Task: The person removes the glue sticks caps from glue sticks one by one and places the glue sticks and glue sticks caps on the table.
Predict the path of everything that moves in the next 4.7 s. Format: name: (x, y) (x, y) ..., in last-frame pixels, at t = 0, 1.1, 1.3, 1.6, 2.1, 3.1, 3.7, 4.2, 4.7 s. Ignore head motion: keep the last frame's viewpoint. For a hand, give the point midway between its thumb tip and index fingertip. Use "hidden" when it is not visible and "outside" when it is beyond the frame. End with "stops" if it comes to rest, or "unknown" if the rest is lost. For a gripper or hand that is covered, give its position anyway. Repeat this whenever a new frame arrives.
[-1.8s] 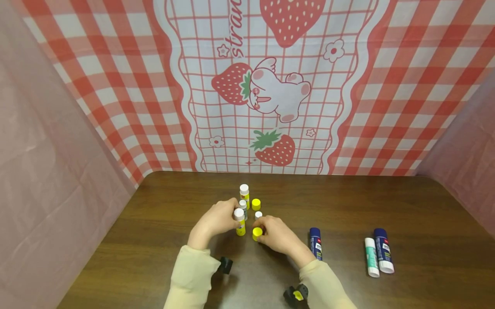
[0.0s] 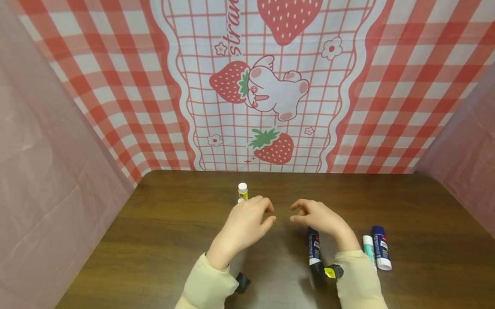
dark blue glue stick: (314, 246) (313, 249) (309, 252) (301, 245) (292, 232) (288, 224) (293, 226) (282, 231) (284, 229)
dark blue glue stick cap: (312, 231) (311, 236) (309, 237) (305, 233) (301, 226) (300, 215) (305, 216) (344, 203) (332, 203)
left hand: (277, 215) (310, 250) (308, 247) (303, 244) (295, 233) (295, 225) (300, 227) (287, 232) (289, 231)
right hand: (294, 213) (311, 229) (308, 231) (304, 229) (302, 220) (301, 215) (307, 215) (341, 203) (334, 202)

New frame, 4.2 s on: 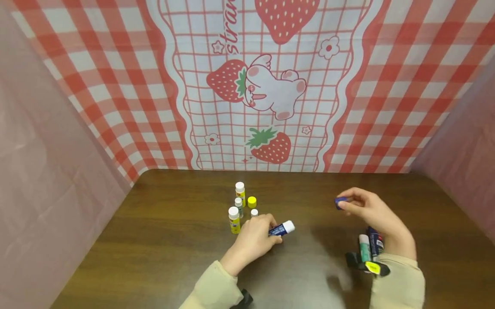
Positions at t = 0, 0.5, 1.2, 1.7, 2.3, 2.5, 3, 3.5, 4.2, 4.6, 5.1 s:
dark blue glue stick: (279, 230) (284, 228) (291, 197) (285, 198) stops
dark blue glue stick cap: (340, 203) (329, 202) (312, 197) (306, 199) (297, 205) stops
left hand: (284, 232) (286, 230) (295, 198) (290, 196) (287, 199) (287, 198) (287, 201) (284, 210) (290, 217) (306, 221) (338, 237)
right hand: (338, 202) (331, 202) (314, 196) (310, 197) (300, 202) (299, 204) (298, 205) (299, 207) (317, 208) (321, 206) (342, 206)

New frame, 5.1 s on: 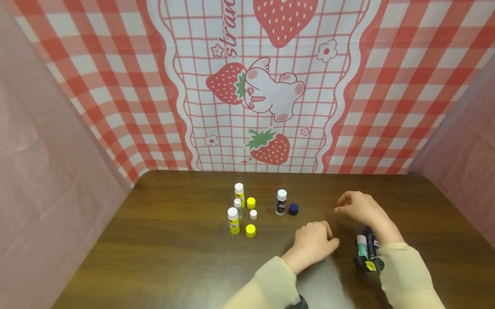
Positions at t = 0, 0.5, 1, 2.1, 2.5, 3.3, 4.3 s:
green and white glue stick: (362, 250) (364, 253) (363, 254) (307, 231) (295, 221) (288, 217) (286, 217)
white glue stick cap: (361, 239) (361, 240) (359, 242) (322, 229) (309, 219) (303, 214) (298, 214)
dark blue glue stick: (374, 247) (374, 247) (385, 258) (377, 248) (374, 243) (363, 240) (350, 239)
dark blue glue stick cap: (370, 232) hidden hidden (379, 233) (372, 231) (361, 228) (349, 226)
left hand: (336, 238) (365, 262) (365, 261) (316, 231) (301, 220) (292, 217) (289, 217)
right hand: (340, 207) (358, 227) (356, 234) (325, 225) (310, 217) (305, 213) (301, 212)

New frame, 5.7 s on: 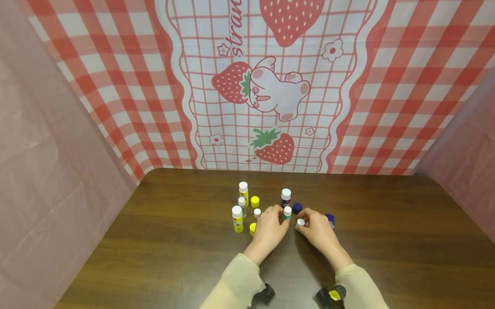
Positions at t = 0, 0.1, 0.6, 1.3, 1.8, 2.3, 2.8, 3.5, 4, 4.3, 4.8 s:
dark blue glue stick: (333, 227) (333, 227) (333, 227) (328, 238) (328, 241) (320, 239) (319, 238) (308, 233) (310, 233) (312, 234) (299, 232)
dark blue glue stick cap: (329, 219) (329, 219) (329, 219) (328, 223) (330, 228) (326, 228) (329, 227) (319, 225) (321, 227) (322, 228) (350, 217)
left hand: (290, 216) (289, 216) (285, 214) (309, 233) (315, 240) (320, 247) (320, 243) (319, 233) (319, 234) (320, 235) (306, 233)
right hand: (302, 220) (302, 220) (301, 217) (334, 214) (333, 221) (330, 223) (330, 223) (320, 225) (324, 227) (326, 227) (352, 215)

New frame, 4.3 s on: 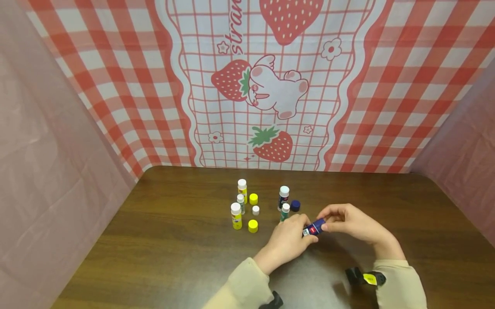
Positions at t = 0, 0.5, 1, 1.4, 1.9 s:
dark blue glue stick: (310, 231) (297, 228) (294, 223) (289, 224) hidden
dark blue glue stick cap: (320, 225) (347, 213) (322, 218) (305, 230) hidden
left hand: (317, 232) (304, 230) (301, 224) (297, 221) unknown
right hand: (324, 224) (349, 212) (325, 218) (307, 228) unknown

